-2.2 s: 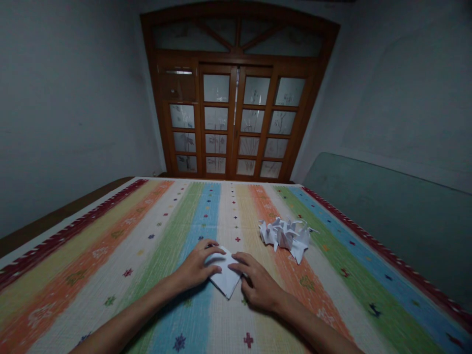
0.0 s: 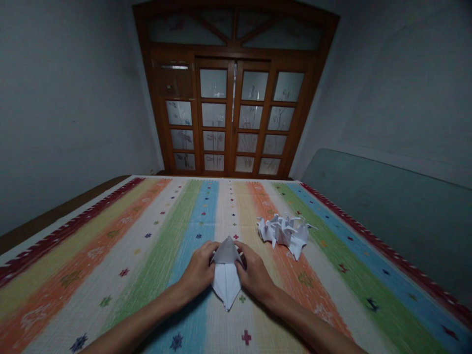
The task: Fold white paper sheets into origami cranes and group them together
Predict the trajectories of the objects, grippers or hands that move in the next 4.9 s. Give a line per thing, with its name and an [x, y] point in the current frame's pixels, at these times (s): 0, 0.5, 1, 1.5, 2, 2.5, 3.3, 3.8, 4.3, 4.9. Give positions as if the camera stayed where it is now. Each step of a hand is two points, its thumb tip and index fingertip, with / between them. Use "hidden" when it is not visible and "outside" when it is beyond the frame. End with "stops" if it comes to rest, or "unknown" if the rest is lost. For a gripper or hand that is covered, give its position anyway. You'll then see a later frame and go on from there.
left hand: [214, 263]/[228, 252] [215, 258]/[223, 240] [213, 263]/[219, 241] [218, 263]/[222, 257] [221, 264]/[218, 268] [220, 265]/[220, 264] [220, 266]/[220, 266] [214, 268]/[217, 269] [215, 269]/[217, 271] [222, 282]/[223, 285]
right hand: [238, 263]/[229, 245] [236, 263]/[233, 237] [237, 262]/[231, 244] [235, 267]/[228, 255] [235, 266]/[229, 264] [234, 266]/[233, 270] [222, 279]/[227, 262] [227, 278]/[225, 265] [233, 281]/[223, 268] [234, 283]/[229, 274]

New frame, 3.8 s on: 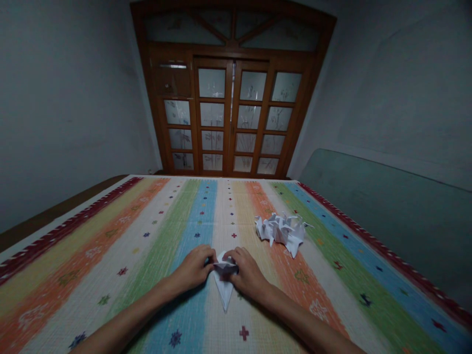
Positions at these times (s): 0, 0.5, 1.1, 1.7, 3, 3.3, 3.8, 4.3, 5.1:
left hand: [212, 266]/[215, 267] [213, 268]/[215, 270] [220, 280]/[221, 283] [219, 288]/[224, 293] [213, 298]/[226, 299] [214, 297]/[232, 288] [215, 278]/[222, 275] [216, 278]/[220, 278] [218, 270]/[219, 274]
right hand: [225, 276]/[223, 264] [231, 279]/[221, 266] [232, 281]/[227, 273] [234, 292]/[228, 288] [233, 319]/[227, 317] [231, 318]/[230, 317] [236, 287]/[235, 285] [237, 281]/[236, 282] [236, 279]/[235, 279]

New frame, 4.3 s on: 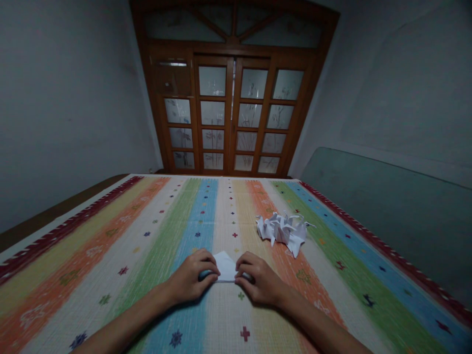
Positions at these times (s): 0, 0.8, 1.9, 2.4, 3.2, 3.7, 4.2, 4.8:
left hand: [217, 277]/[220, 278] [219, 270]/[220, 273] [219, 277]/[228, 249] [215, 276]/[220, 280] [216, 271]/[222, 265] [221, 297]/[225, 289] [224, 292]/[223, 286] [222, 277]/[221, 278]
right hand: [238, 281]/[237, 282] [237, 278]/[236, 279] [240, 266]/[242, 248] [227, 295]/[220, 284] [239, 271]/[227, 270] [236, 274]/[227, 268] [235, 272]/[229, 264] [230, 292]/[224, 286]

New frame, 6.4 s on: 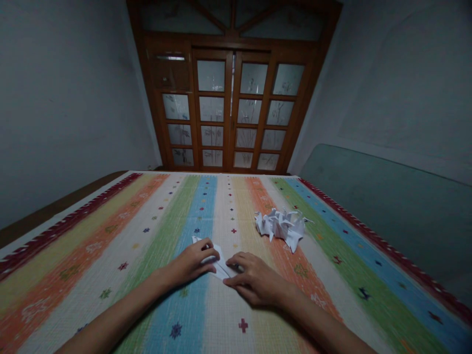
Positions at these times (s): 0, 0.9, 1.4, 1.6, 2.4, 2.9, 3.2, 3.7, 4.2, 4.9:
partly folded white origami paper: [220, 265] [219, 264] [218, 263] [219, 263] [218, 263] [218, 262] [218, 262] [214, 261] [211, 260] [216, 259]
left hand: [216, 269]/[219, 262] [214, 266]/[229, 260] [214, 267]/[225, 259] [213, 266]/[225, 260] [212, 268]/[227, 254] [217, 275]/[227, 252] [213, 268]/[225, 250] [207, 261]/[215, 241] [202, 254]/[207, 243] [208, 268]/[215, 258]
right hand: [234, 288]/[222, 286] [230, 279]/[223, 266] [230, 275]/[225, 271] [230, 275]/[225, 270] [229, 277]/[221, 273] [230, 282]/[219, 276] [232, 286]/[219, 277] [232, 285]/[220, 276] [232, 284]/[220, 276] [232, 273]/[226, 262]

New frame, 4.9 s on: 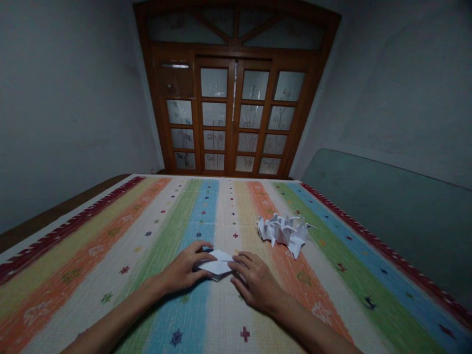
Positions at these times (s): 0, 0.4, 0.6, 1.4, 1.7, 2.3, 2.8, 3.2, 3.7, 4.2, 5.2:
partly folded white origami paper: [218, 265] [221, 269] [223, 272] [224, 271] [224, 272] [226, 268] [226, 271] [225, 267] [227, 262] [228, 259] [228, 271]
left hand: [210, 273]/[217, 263] [212, 268]/[219, 266] [211, 267]/[219, 259] [212, 268]/[219, 268] [216, 289]/[224, 272] [217, 274]/[225, 274] [219, 279]/[227, 272] [218, 277]/[229, 266] [222, 269]/[222, 273] [224, 263]/[222, 266] [218, 289]/[234, 255]
right hand: [234, 279]/[228, 267] [236, 270]/[233, 270] [239, 266]/[237, 272] [244, 266]/[237, 267] [237, 273]/[233, 269] [237, 269]/[232, 267] [244, 266]/[236, 260] [233, 273]/[232, 262] [233, 276]/[231, 254] [241, 273]/[234, 245] [249, 266]/[238, 264]

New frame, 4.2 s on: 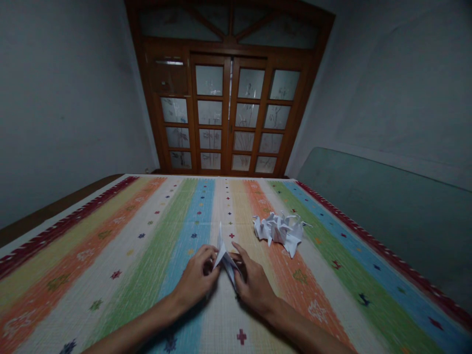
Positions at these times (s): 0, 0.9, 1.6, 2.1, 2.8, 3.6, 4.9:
partly folded white origami paper: [224, 260] [224, 273] [224, 271] [218, 279] [225, 271] [216, 272] [223, 269]
left hand: [220, 265]/[218, 268] [213, 292]/[229, 256] [219, 271]/[222, 263] [215, 276]/[218, 272] [212, 259]/[216, 255] [214, 256]/[209, 253] [214, 253]/[217, 246]
right hand: [237, 274]/[230, 245] [245, 266]/[233, 265] [245, 266]/[236, 264] [241, 267]/[234, 268] [244, 265]/[237, 263] [231, 278]/[228, 273] [231, 269]/[230, 257]

